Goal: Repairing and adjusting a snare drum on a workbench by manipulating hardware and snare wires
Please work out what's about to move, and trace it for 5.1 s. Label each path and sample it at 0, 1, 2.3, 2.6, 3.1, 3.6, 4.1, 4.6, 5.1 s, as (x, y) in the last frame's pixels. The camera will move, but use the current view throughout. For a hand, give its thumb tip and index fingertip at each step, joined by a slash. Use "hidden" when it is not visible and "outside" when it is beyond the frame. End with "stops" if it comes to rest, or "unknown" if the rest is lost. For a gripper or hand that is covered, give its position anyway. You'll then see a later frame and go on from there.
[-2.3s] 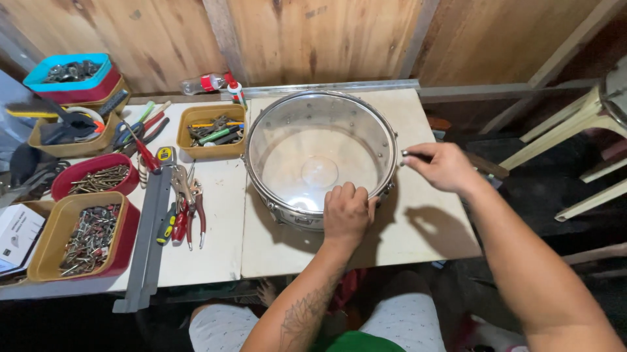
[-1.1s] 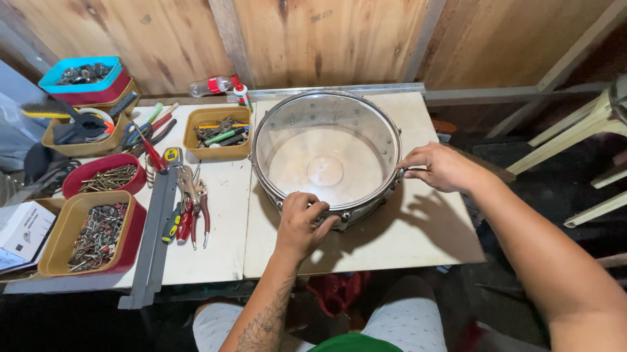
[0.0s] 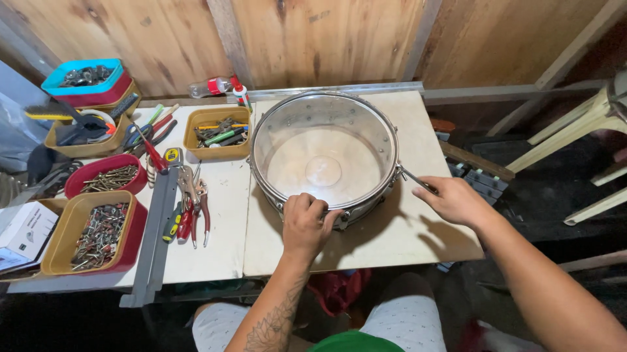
long-handled metal drum key wrench: (419, 182) (364, 181) (436, 176) (430, 190) (419, 183) (410, 157) (389, 197) (382, 206) (366, 213)
left hand: (341, 209)/(323, 211) (353, 218)/(329, 224) (352, 224)/(330, 223) (358, 222)/(335, 225) (367, 223)/(344, 226) (360, 223)/(350, 222) (358, 221)/(350, 221) stops
right hand: (417, 189)/(416, 180) (354, 188)/(359, 181) (451, 182)/(451, 176) (445, 210)/(444, 202) (422, 196)/(428, 198) (406, 160)/(409, 159) (380, 201)/(380, 195) (372, 211)/(369, 207) (369, 217)/(363, 214)

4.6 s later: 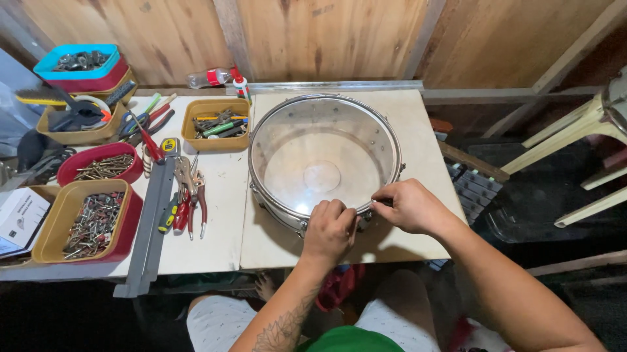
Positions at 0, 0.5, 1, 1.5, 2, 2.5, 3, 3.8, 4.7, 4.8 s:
chrome snare drum with clear head: (324, 160) (324, 162) (325, 162) (324, 161) (313, 159) (307, 161) stops
long-handled metal drum key wrench: (383, 201) (367, 208) (388, 200) (386, 201) (400, 182) (389, 169) (391, 172) (413, 180) (341, 159) (371, 164)
left hand: (358, 216)/(351, 215) (356, 216)/(352, 215) (346, 217)/(341, 209) (318, 220)/(301, 218) (341, 213)/(318, 221) (347, 212)/(324, 222) (347, 210)/(323, 221) (326, 222)/(325, 218) stops
right hand: (373, 206)/(370, 203) (370, 212)/(364, 209) (377, 203)/(371, 198) (372, 202)/(372, 197) (390, 180)/(387, 179) (384, 165)/(374, 162) (389, 173)/(377, 170) (442, 202)/(430, 181) (332, 170)/(338, 158) (336, 148)/(341, 137)

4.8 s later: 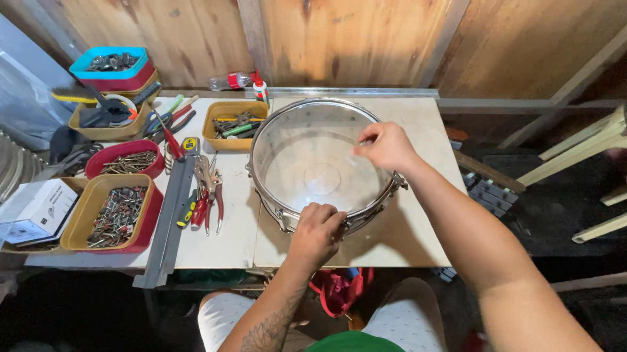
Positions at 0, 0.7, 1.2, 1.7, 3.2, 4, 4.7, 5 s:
chrome snare drum with clear head: (323, 163) (325, 162) (324, 162) (327, 166) (335, 154) stops
long-handled metal drum key wrench: (388, 168) (425, 172) (428, 195) (425, 172) (413, 182) (419, 201) (366, 153) (401, 167)
left hand: (345, 224)/(345, 217) (349, 224)/(341, 215) (348, 224)/(344, 216) (367, 218)/(364, 218) (351, 208)/(343, 197) (342, 215)/(348, 207) (354, 211)/(352, 209) (353, 212)/(352, 209)
right hand: (354, 151)/(360, 141) (445, 157)/(445, 160) (442, 211)/(447, 202) (425, 182)/(438, 191) (404, 187)/(401, 176) (433, 238)/(423, 223) (352, 164)/(362, 153) (376, 142)/(386, 133)

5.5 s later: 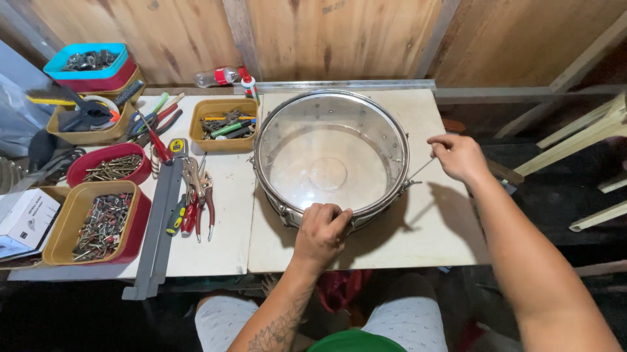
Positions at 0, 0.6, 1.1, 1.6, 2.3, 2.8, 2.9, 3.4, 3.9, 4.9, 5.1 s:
long-handled metal drum key wrench: (422, 168) (434, 193) (418, 185) (415, 159) (405, 188) (408, 187) (404, 193) (404, 186) (417, 199) (403, 217) (369, 222)
left hand: (347, 219)/(350, 213) (351, 218)/(350, 214) (354, 213)/(357, 211) (345, 223)/(340, 209) (352, 217)/(337, 214) (367, 218)/(348, 219) (368, 219)/(349, 218) (368, 219)/(349, 220) (368, 219)/(349, 220) (367, 221)/(348, 222) (354, 222)/(349, 217)
right hand: (434, 147)/(430, 142) (450, 207)/(449, 201) (419, 202)/(425, 204) (405, 165)/(410, 158) (398, 195)/(393, 182) (400, 195)/(395, 182) (397, 200)/(391, 185) (398, 191)/(391, 180) (411, 208)/(408, 190) (395, 254)/(395, 249) (365, 235)/(363, 223)

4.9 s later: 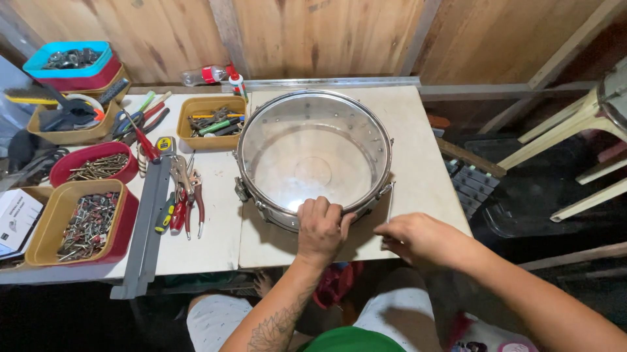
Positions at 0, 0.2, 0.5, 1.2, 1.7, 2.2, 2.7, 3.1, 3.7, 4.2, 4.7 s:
long-handled metal drum key wrench: (390, 207) (357, 213) (340, 174) (405, 173) (405, 199) (400, 157) (420, 156) (384, 194) (377, 200) (399, 206) (405, 174)
left hand: (355, 212)/(337, 214) (343, 214)/(338, 209) (346, 213)/(338, 209) (349, 213)/(334, 215) (357, 209)/(341, 214) (382, 208)/(377, 205) (332, 206)/(325, 200) (320, 206)/(311, 203) (321, 209)/(311, 204) (312, 221)/(306, 210) (333, 212)/(324, 203)
right hand: (383, 244)/(384, 239) (354, 226)/(352, 215) (335, 182)/(343, 167) (418, 157)/(420, 156) (411, 214)/(416, 219) (400, 159)/(397, 165) (413, 162)/(410, 154) (375, 198)/(368, 191) (369, 203)/(365, 193) (419, 217)/(414, 210) (425, 186)/(423, 171)

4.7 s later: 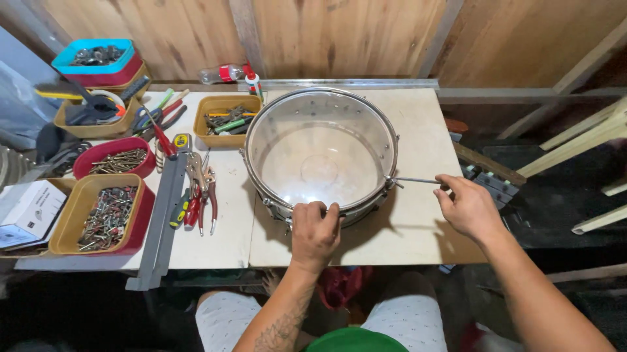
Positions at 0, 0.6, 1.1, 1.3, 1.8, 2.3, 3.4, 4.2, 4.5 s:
chrome snare drum with clear head: (320, 155) (327, 162) (313, 161) (311, 160) (310, 160) stops
long-handled metal drum key wrench: (419, 180) (424, 175) (410, 151) (408, 149) (417, 165) (403, 174) (354, 175) (351, 129) (356, 122)
left hand: (344, 216)/(335, 206) (363, 226)/(354, 211) (365, 214)/(340, 211) stops
right hand: (439, 193)/(438, 178) (438, 177)/(442, 175) (421, 150)/(424, 149) (419, 146)/(422, 147) (425, 180)/(430, 177) (405, 209)/(398, 200) (346, 180)/(359, 171) (341, 135)/(353, 133) (346, 128)/(359, 126)

